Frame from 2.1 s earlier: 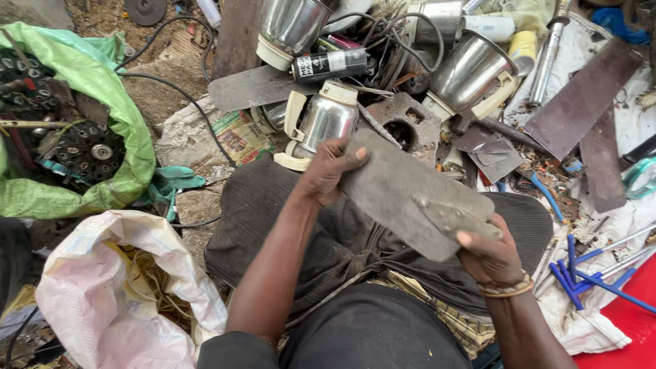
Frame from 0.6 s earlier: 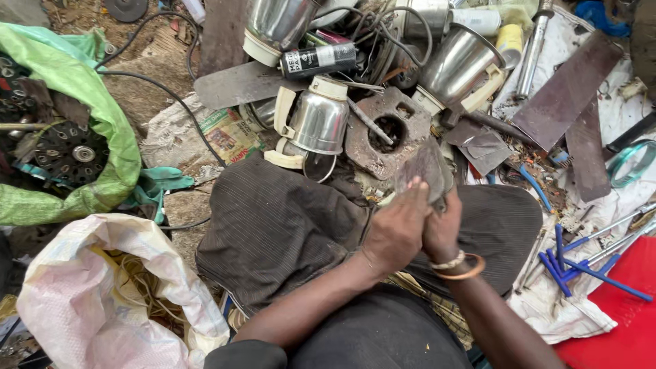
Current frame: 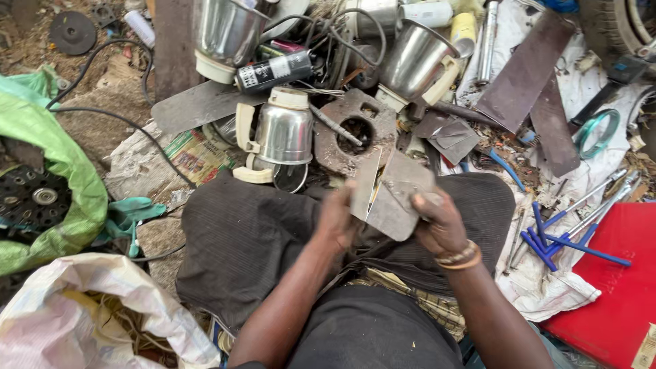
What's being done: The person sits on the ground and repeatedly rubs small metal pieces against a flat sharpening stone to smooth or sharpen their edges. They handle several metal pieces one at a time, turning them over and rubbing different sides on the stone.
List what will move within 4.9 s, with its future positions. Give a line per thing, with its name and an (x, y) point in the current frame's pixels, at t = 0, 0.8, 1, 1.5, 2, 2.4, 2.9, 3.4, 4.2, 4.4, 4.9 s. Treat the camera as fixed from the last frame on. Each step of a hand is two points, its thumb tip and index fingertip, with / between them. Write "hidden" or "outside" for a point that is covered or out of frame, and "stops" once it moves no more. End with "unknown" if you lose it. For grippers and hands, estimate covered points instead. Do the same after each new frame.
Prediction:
grey metal fan blade with bracket: (395, 193) (408, 207) (402, 197) (401, 174) (390, 213) (388, 213) (390, 212) (421, 209) (416, 189) (392, 198) (400, 217)
left hand: (350, 187)/(365, 189) (381, 161)/(411, 174) (374, 176)/(396, 185) (417, 195)/(384, 151) (383, 205)/(380, 204) (370, 200)/(364, 198) (368, 192)/(377, 197) (392, 202)/(387, 196) (411, 180)/(409, 170) (386, 171)/(381, 181) (400, 173)/(401, 181)
right hand: (422, 200)/(410, 183) (419, 213)/(418, 188) (394, 214)/(401, 200) (394, 199)/(404, 192) (399, 226)/(390, 209) (391, 224)/(385, 208) (396, 222)/(389, 213) (412, 228)/(411, 221) (412, 199)/(418, 172) (403, 196)/(395, 197) (414, 194)/(393, 193)

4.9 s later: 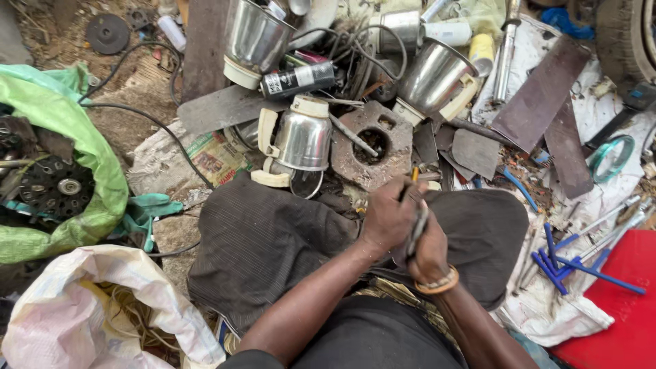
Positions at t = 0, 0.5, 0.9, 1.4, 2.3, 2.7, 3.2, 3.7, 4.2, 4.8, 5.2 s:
grey metal fan blade with bracket: (416, 228) (440, 221) (427, 232) (422, 226) (428, 183) (436, 185) (434, 206) (441, 207) (447, 188) (452, 191) (516, 203)
left hand: (421, 184)/(420, 191) (465, 222)/(467, 187) (425, 181)/(437, 168) (443, 180)/(440, 155) (430, 173)/(430, 157) (451, 183)/(445, 155) (436, 166)/(427, 146) (441, 161)/(442, 147) (472, 187)/(468, 156) (451, 244)/(453, 243) (468, 166)/(450, 146)
right hand: (429, 206)/(409, 203) (438, 210)/(430, 202) (447, 205)/(427, 211) (440, 202)/(423, 197) (442, 184)/(418, 178) (457, 198)/(443, 180) (444, 191)/(427, 183) (445, 190)/(429, 185) (452, 184)/(433, 174) (459, 172)/(444, 184) (547, 190)/(511, 194)

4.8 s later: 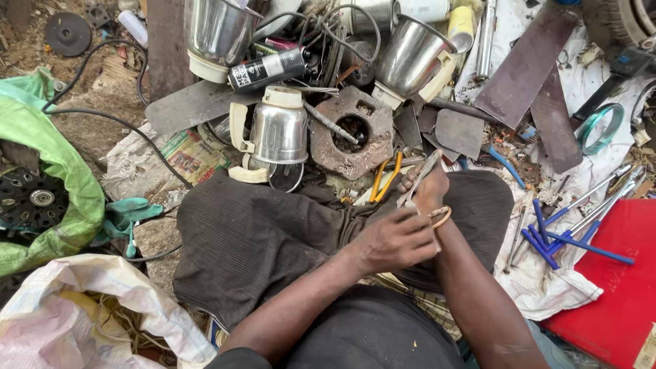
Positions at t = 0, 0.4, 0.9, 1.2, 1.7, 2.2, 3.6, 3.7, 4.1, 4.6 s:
grey metal fan blade with bracket: (421, 179) (486, 187) (378, 199) outside hidden hidden outside stops
grey metal fan blade with rounded tip: (192, 106) (192, 106) (192, 106) (192, 106) (192, 106) (192, 106) (379, 211) (378, 213) (373, 200) (372, 170)
left hand: (426, 233)/(427, 231) (441, 150)/(423, 131) (348, 218)/(348, 207) (91, 217)/(64, 216) (239, 183)/(246, 173) (190, 154)/(199, 152) (345, 184)/(344, 206) (339, 188)/(338, 191) (321, 164)/(333, 176) (351, 183)/(341, 167)
right hand: (438, 156)/(424, 169) (527, 169)/(490, 176) (385, 208)/(384, 193) (349, 213)/(342, 202) (354, 202)/(352, 195) (305, 111)/(309, 109) (365, 195)/(358, 193) (367, 195)/(363, 190) (407, 179)/(363, 183) (363, 182)/(355, 162)

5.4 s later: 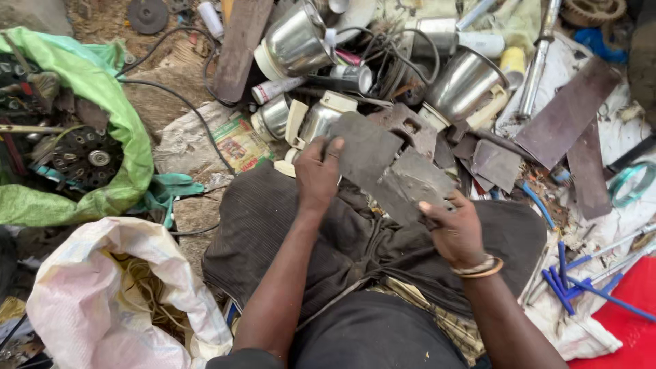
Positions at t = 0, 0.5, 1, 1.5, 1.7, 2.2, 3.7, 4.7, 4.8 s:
grey metal fan blade with rounded tip: (395, 172) (472, 221) (461, 215) (421, 204) (418, 203) (443, 201) (422, 218) (483, 224) (477, 210)
left hand: (353, 146)/(354, 146) (448, 124)/(440, 122) (443, 155)/(459, 179) (393, 172)/(413, 192) (409, 144)/(411, 171) (433, 210)/(428, 173) (406, 179)/(412, 184) (480, 173)/(466, 163) (478, 217)/(457, 192)
right hand: (424, 207)/(428, 190) (479, 247)/(478, 232) (468, 220)/(469, 199) (412, 220)/(418, 206) (414, 210)/(415, 198) (428, 226)/(427, 205) (425, 232)/(414, 223) (452, 232)/(451, 232) (452, 224)/(460, 212)

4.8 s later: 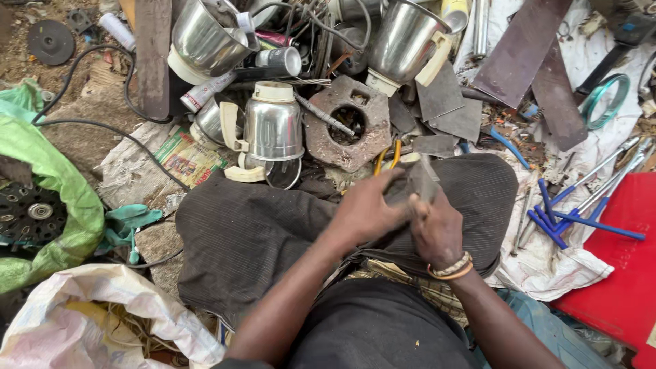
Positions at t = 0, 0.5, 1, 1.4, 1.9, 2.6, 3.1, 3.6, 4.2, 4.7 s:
grey metal fan blade with rounded tip: (423, 180) (375, 184) (379, 193) (381, 214) (389, 203) (395, 221) (395, 210) (397, 198) (399, 186) (408, 176)
left hand: (420, 191)/(400, 166) (348, 179)/(356, 170) (361, 156)/(361, 187) (345, 166)/(365, 150) (319, 160)/(356, 129) (355, 170)/(383, 144) (361, 172)/(377, 143) (408, 176)/(414, 156) (365, 133)/(384, 120) (403, 153)/(410, 120)
right hand: (406, 198)/(415, 182) (377, 184)/(380, 173) (393, 164)/(382, 191) (387, 177)/(374, 186) (390, 164)/(380, 182) (396, 186)/(393, 187) (401, 178)/(391, 177) (413, 176)/(397, 171) (408, 153)/(399, 157) (429, 147)/(408, 145)

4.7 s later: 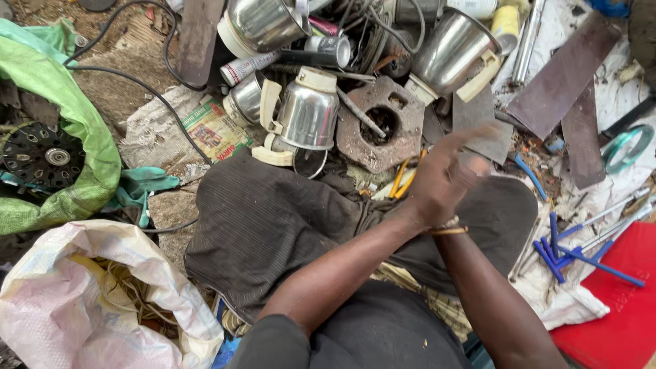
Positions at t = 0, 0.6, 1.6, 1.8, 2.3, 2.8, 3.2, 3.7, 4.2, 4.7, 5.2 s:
grey metal fan blade with rounded tip: (446, 186) (460, 176) (445, 192) (458, 198) (560, 199) (376, 186) outside outside stops
long maroon fan blade: (198, 36) (198, 36) (198, 36) (198, 36) (198, 36) (193, 25) (188, 15) (183, 3) (94, 2) (317, 180) (209, 213)
left hand: (466, 162)/(475, 131) (436, 197)/(425, 191) (412, 219)/(405, 215) (413, 220)/(407, 218) (441, 169)/(426, 153) (332, 205)/(339, 182) (5, 189)/outside (221, 91)/(192, 62) (27, 76)/(37, 69) (73, 169)/(100, 151) (350, 161)/(370, 186)
right hand: (469, 161)/(449, 156) (488, 146)/(460, 168) (472, 162)/(444, 185) (514, 176)/(478, 189) (633, 191)/(582, 186) (404, 204)/(403, 184) (375, 209)/(372, 198) (382, 227)/(381, 215) (409, 202)/(404, 196) (502, 151)/(499, 137) (395, 207)/(392, 192)

